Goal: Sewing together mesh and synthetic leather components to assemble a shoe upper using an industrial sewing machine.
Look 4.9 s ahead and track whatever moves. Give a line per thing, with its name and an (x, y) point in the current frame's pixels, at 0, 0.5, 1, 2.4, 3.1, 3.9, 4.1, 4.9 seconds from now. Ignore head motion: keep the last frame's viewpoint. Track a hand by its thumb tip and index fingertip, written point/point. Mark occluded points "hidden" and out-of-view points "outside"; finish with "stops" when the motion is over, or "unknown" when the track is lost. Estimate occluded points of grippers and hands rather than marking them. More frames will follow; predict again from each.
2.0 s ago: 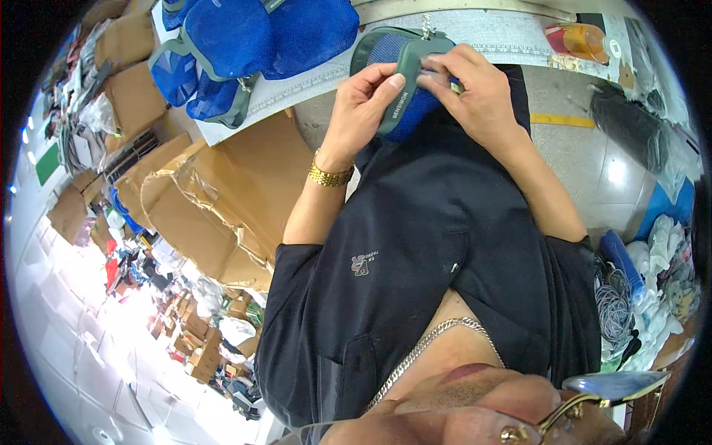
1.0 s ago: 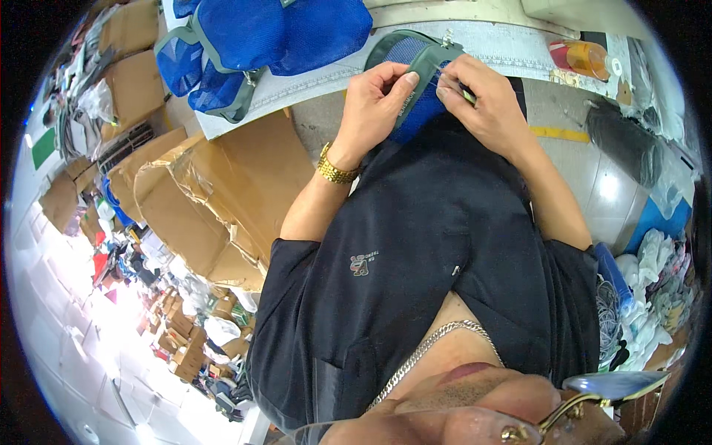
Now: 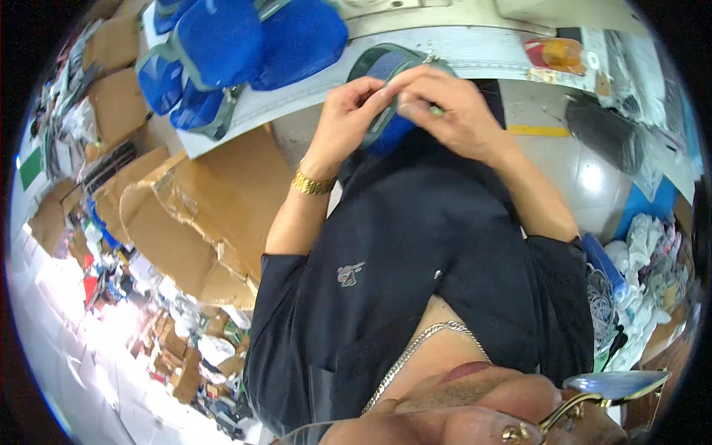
blue mesh piece with grey-green leather trim: (392, 98) (382, 89) (403, 112) outside outside hidden hidden hidden
small thread snips: (436, 110) (500, 42) (475, 3) stops
left hand: (390, 94)/(391, 96) (356, 81)/(364, 83) (391, 86)/(383, 86) unknown
right hand: (404, 111)/(407, 101) (481, 39)/(487, 39) (382, 62)/(392, 55) unknown

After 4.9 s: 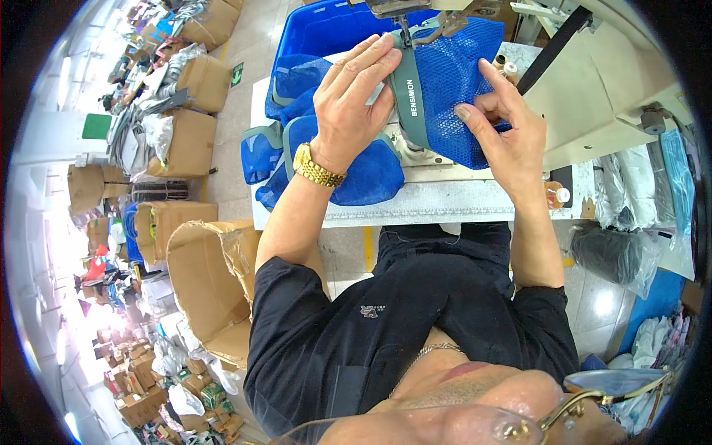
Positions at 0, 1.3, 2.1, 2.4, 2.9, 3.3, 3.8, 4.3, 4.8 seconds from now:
blue mesh piece with grey-green leather trim: (447, 95) (446, 90) (442, 83) (442, 78) (444, 71) (447, 74) (444, 86) (445, 103) (442, 112)
right hand: (458, 111)/(476, 66) (463, 97)/(471, 56) (462, 74)/(467, 41) (462, 64)/(466, 32) (453, 118)/(463, 53) (448, 97)/(443, 64) (446, 86)/(441, 59) (436, 74)/(429, 46) (437, 73)/(422, 38)

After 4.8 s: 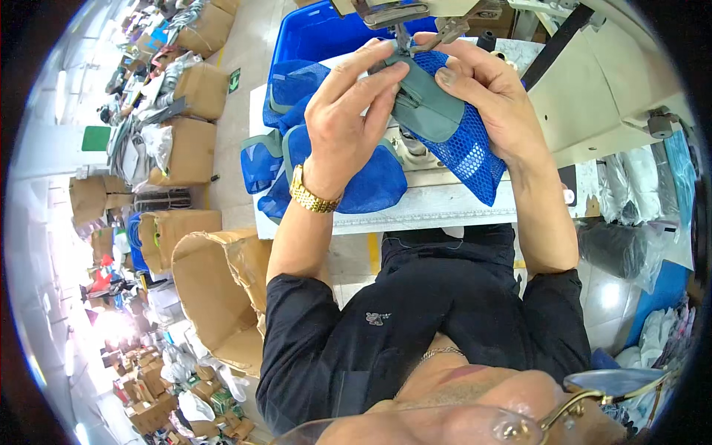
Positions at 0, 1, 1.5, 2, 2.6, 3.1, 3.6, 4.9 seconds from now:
blue mesh piece with grey-green leather trim: (443, 120) (402, 138) (390, 133) (384, 129) (372, 124) (366, 121) (374, 114) (412, 112)
left hand: (391, 84)/(405, 68) (406, 88)/(375, 45) (400, 107)/(380, 46) (397, 101)/(377, 50) (395, 85)/(382, 28) (397, 65)/(397, 17) (391, 66)/(378, 31) (392, 61)/(370, 52)
right hand: (436, 79)/(419, 42) (428, 96)/(423, 76) (437, 85)/(429, 74) (431, 92)/(443, 62) (393, 107)/(413, 54) (394, 97)/(408, 45) (402, 75)/(409, 36) (425, 70)/(429, 64)

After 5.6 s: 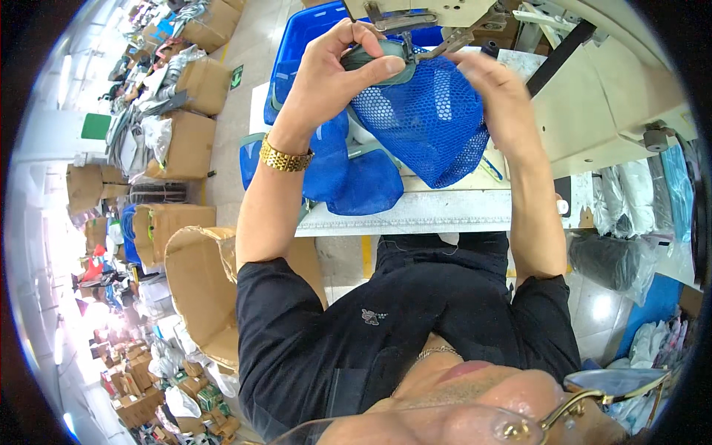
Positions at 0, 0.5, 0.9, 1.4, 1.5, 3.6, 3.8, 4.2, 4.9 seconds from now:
blue mesh piece with grey-green leather trim: (418, 113) (421, 103) (421, 108) (412, 112) (409, 111) (406, 136) (398, 149) (398, 183) (401, 191)
left hand: (400, 68)/(375, 60) (398, 68)/(376, 59) (398, 67)/(383, 53) (388, 69)/(384, 44) (385, 69)/(380, 47) (400, 98)/(392, 65) (377, 117)/(380, 102) (352, 145)/(352, 133) (414, 186)/(411, 170)
right hand: (454, 71)/(438, 56) (448, 61)/(436, 57) (433, 101)/(425, 59) (430, 88)/(425, 67) (430, 89)/(422, 67) unknown

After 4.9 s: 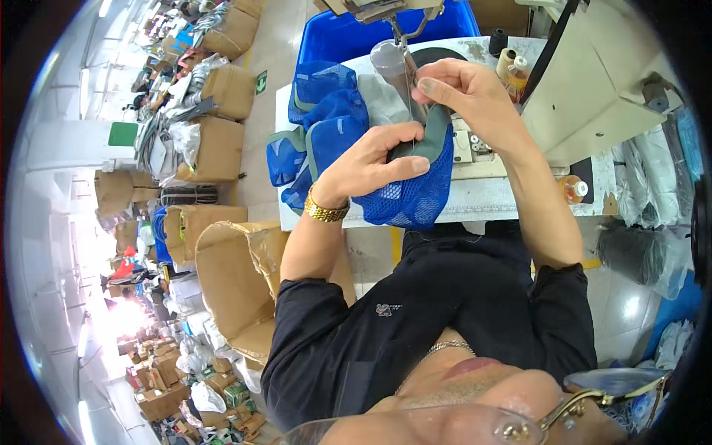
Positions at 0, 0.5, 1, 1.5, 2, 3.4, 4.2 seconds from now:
blue mesh piece with grey-green leather trim: (416, 172) (377, 185) (385, 192) (408, 201) (417, 213) (434, 208) (442, 208)
left hand: (427, 165)/(425, 152) (406, 195)/(372, 162) (411, 215)/(381, 176) (388, 162)/(397, 146) (403, 176)/(403, 151) (412, 181)/(408, 163) (439, 189)/(441, 177)
right hand: (426, 84)/(420, 78) (488, 100)/(481, 100) (498, 98)/(486, 83) (446, 199)/(417, 173) (430, 189)/(410, 172) (463, 204)/(459, 179) (464, 161)/(453, 160)

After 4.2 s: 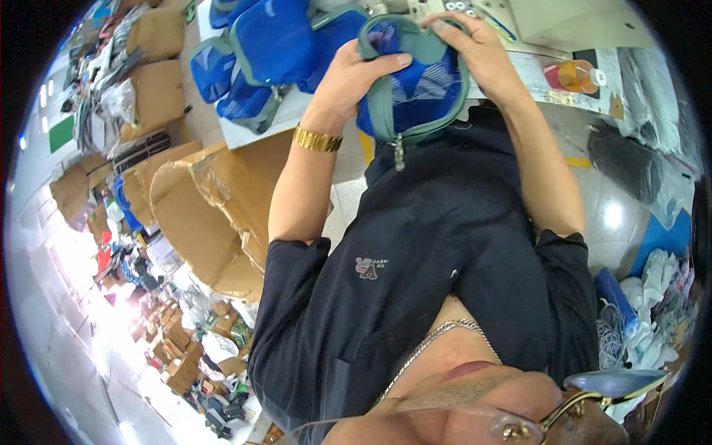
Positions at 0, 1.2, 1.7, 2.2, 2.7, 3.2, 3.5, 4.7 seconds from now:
blue mesh piece with grey-green leather trim: (414, 83) (411, 96) (412, 97) (412, 97) (432, 107) (419, 89) (414, 59) (379, 60)
small thread snips: (497, 26) (438, 84) (441, 85) (443, 87) (466, 55) (509, 38) (509, 23) (509, 23)
left hand: (408, 59)/(409, 45) (405, 78)/(402, 68) unknown
right hand: (438, 26)/(423, 27) (434, 92)/(446, 86) (434, 92)/(444, 88) (434, 94)/(444, 91) (450, 70)/(450, 59) (501, 31)/(510, 27) (434, 50)/(417, 56) (431, 6)/(420, 1)

